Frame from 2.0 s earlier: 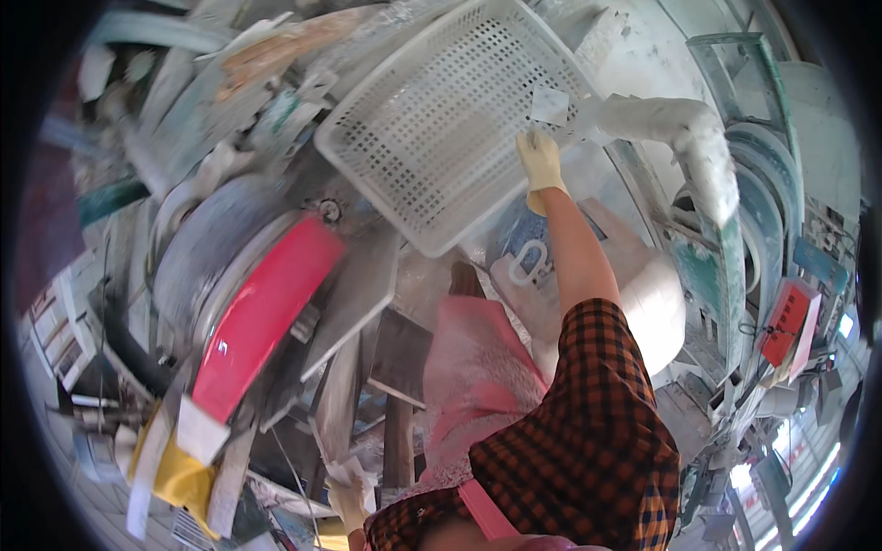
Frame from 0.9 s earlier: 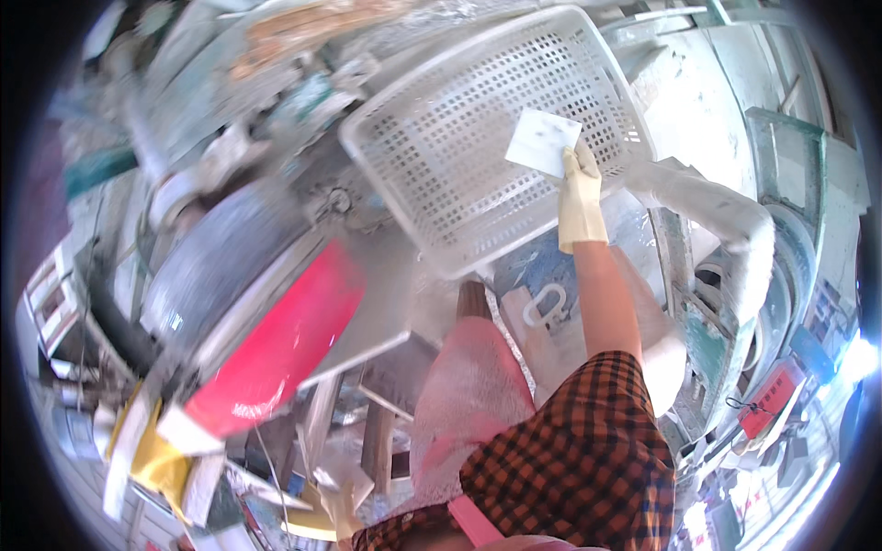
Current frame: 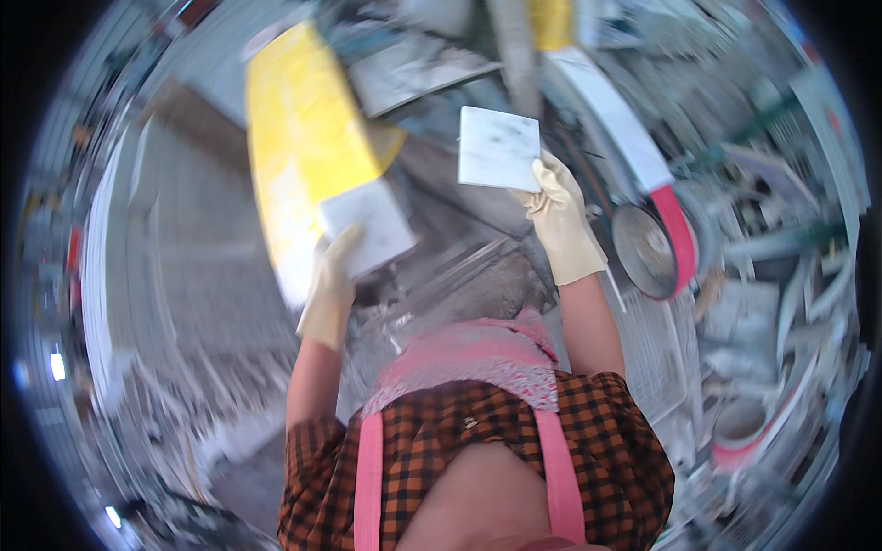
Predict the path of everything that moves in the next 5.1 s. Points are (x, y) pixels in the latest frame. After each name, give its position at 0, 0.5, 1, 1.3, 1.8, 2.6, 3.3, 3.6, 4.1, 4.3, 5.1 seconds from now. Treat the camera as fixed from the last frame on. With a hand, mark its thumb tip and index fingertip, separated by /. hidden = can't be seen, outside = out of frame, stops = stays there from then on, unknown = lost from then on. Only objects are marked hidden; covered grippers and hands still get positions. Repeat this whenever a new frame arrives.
white marble tile with dark spots: (499, 149) (338, 210) (316, 221) (324, 219) hidden hidden hidden hidden hidden hidden hidden
stack of white marble tiles: (368, 226) (314, 239) (325, 249) (340, 230) (336, 231) (321, 224) (329, 215) (334, 209) (327, 218) (328, 209) (321, 225)
white square marble tile: hidden hidden hidden hidden hidden (648, 181) (635, 149) (544, 136) (344, 207) hidden hidden
left hand: (355, 224)/(359, 210) (309, 230)/(317, 223) (314, 229)/(327, 219) (316, 234)/(329, 224) (321, 228)/(321, 229) (335, 207)/(294, 208) (347, 195)/(315, 207) (350, 189)/(318, 201) (324, 216)/(327, 188) (334, 206)/(312, 191) (324, 207)/(293, 213)
right hand: (537, 161)/(516, 143) (378, 191)/(373, 189) (335, 242)/(340, 200) (357, 224)/(357, 203) (419, 228)/(411, 205) (646, 202)/(658, 176) (631, 160)/(629, 130) (556, 125)/(554, 119) (327, 214)/(335, 193) (353, 220)/(344, 198) (612, 149)/(613, 119)

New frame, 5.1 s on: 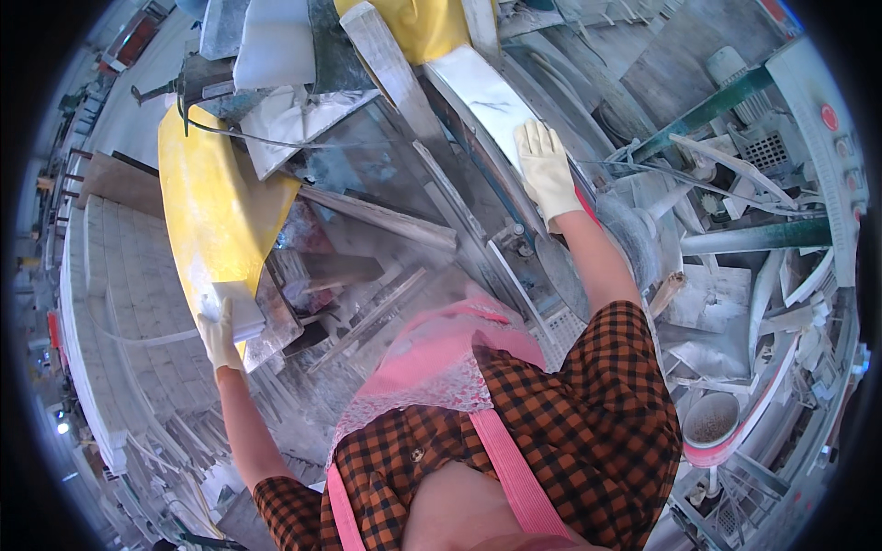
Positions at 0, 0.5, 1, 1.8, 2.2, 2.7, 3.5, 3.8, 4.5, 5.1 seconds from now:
stack of white marble tiles: (230, 311) (229, 317) (235, 315) (241, 303) (245, 295) (244, 294) (259, 300) (261, 298) (247, 305) (255, 305)
white square marble tiles: (521, 142) (500, 117) (496, 103) (254, 269) (247, 287) hidden hidden hidden hidden hidden
right hand: (524, 163)/(521, 127) (505, 138)/(493, 110) (498, 114)/(499, 102) (236, 282)/(244, 265) (243, 308)/(239, 272) (258, 323)/(236, 277) (236, 265)/(230, 277) (234, 261)/(233, 261) (250, 313)/(211, 306) (265, 303)/(214, 321)

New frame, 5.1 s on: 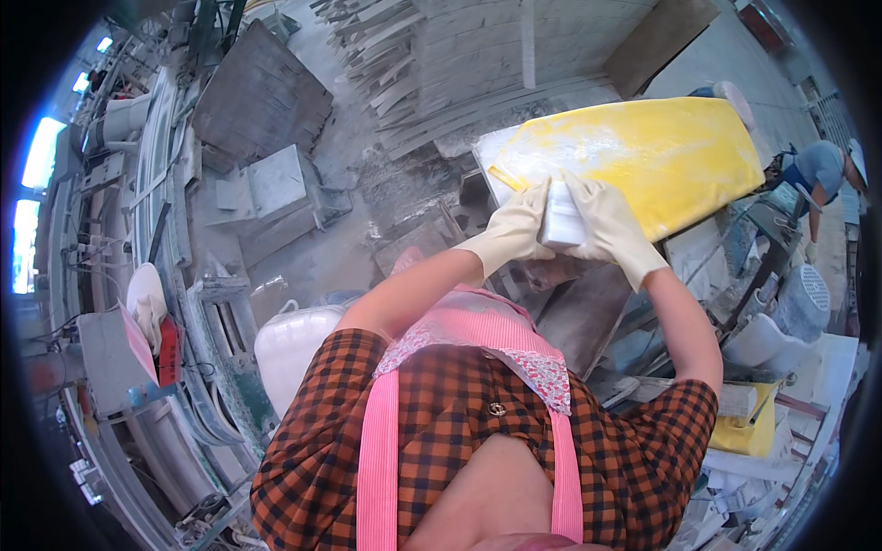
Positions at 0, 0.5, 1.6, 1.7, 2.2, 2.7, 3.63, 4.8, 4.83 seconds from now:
stack of white marble tiles: (562, 215) (559, 237) outside outside outside stops
left hand: (550, 253)/(543, 178) (406, 80)/(414, 74) outside outside outside outside outside outside outside
right hand: (571, 244)/(568, 169) (560, 281)/(593, 203) (595, 12)/outside outside outside outside outside outside outside

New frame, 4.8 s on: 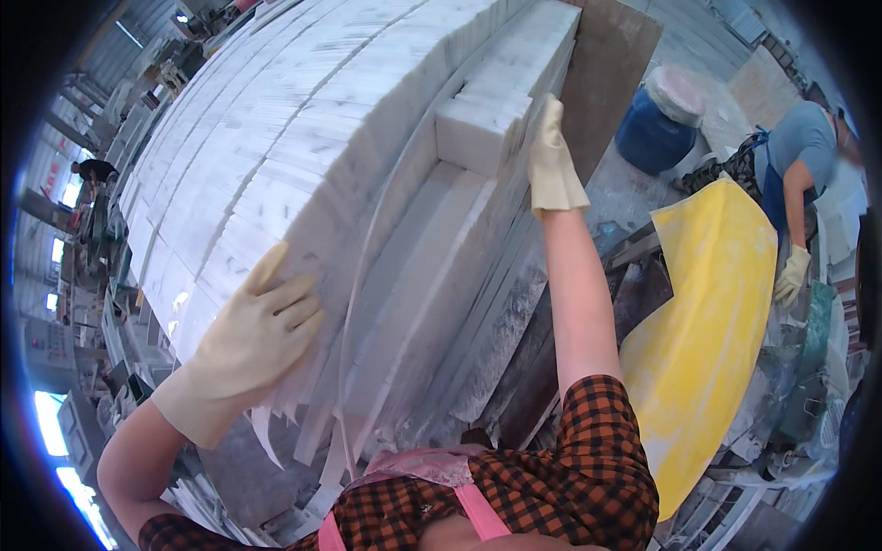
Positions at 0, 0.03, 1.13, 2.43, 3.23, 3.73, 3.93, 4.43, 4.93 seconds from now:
left hand: (298, 338)/(308, 317) (298, 339)/(309, 318) (303, 334)/(319, 308) (308, 332)/(314, 313) (309, 324)/(322, 299) (317, 290)/(325, 275) (351, 286)/(367, 275) (593, 540)/(616, 538) (632, 508)/(647, 489)
right hand: (561, 102)/(534, 102) (568, 104)/(537, 104) (499, 155)/(515, 125) (459, 152)/(519, 135) (358, 340)/(357, 305) (388, 509)/(390, 496) (479, 546)/(480, 536) outside outside

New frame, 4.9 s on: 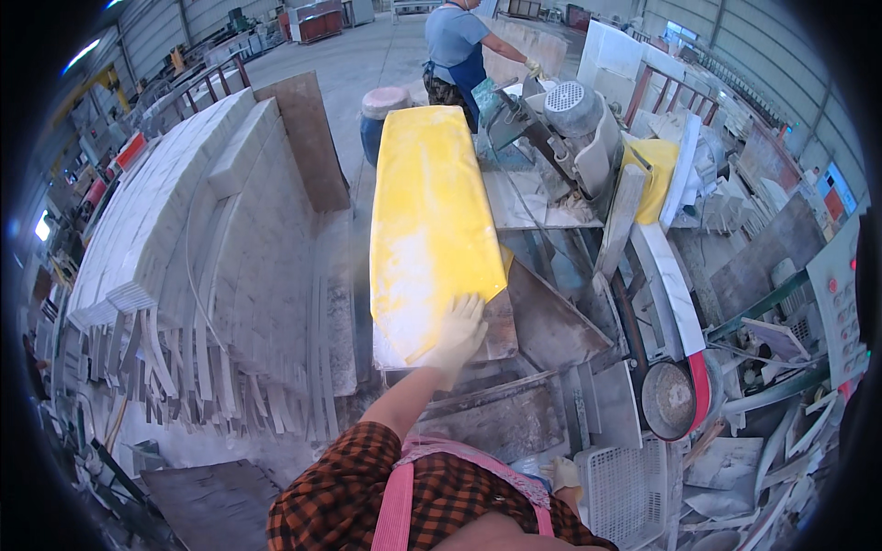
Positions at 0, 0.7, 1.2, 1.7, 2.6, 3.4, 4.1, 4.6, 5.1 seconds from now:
small bunch of white marble tiles: hidden hidden hidden (688, 347) (682, 315) (461, 302) (423, 301) (428, 283) (423, 284)
left hand: (488, 321)/(481, 297) (492, 325)/(484, 301) (468, 321)/(469, 304) (456, 316)/(449, 300) (477, 316)/(467, 306) (466, 295)/(450, 288) (435, 304)/(408, 292) (443, 287)/(423, 282) (438, 289)/(416, 281)
right hand: (555, 455)/(550, 460) (563, 418)/(558, 423) (635, 383)/(632, 380) (675, 368)/(692, 340) (677, 334)/(685, 306) (459, 304)/(460, 291) (633, 320)/(643, 307) (661, 350)/(684, 339) (668, 353)/(685, 343)

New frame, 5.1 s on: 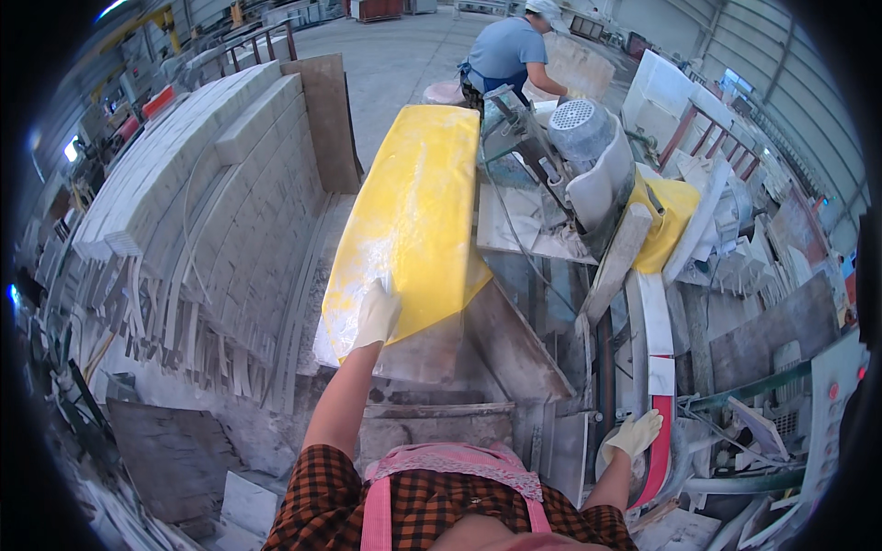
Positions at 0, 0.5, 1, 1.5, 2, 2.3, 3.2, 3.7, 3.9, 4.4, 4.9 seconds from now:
small bunch of white marble tiles: (382, 288) (382, 287) (383, 286) (382, 285) (382, 286) (380, 288) (368, 297) (359, 293) (357, 292) (366, 290) (387, 297)
white square marble tiles: (661, 376) (661, 376) (661, 376) (661, 376) (661, 376) (661, 376) (661, 376) (702, 393) (697, 376) (678, 359) (467, 303)
left hand: (394, 296)/(377, 283) (394, 297)/(380, 286) (396, 296)/(378, 282) (397, 295)/(378, 281) (394, 294)/(377, 280) (391, 292)/(376, 279) (378, 284)/(370, 271) (367, 282)/(361, 273) (366, 284)/(361, 271) (377, 292)/(364, 273) (404, 309)/(399, 283)
right hand: (635, 418)/(657, 411) (638, 421)/(660, 413) (636, 424)/(659, 418) (636, 428)/(659, 422) (637, 431)/(658, 426) (637, 433)/(657, 429) (651, 433)/(671, 419) (654, 404)/(665, 384) (653, 386)/(661, 367) (652, 373)/(663, 355) (489, 306)/(486, 289)

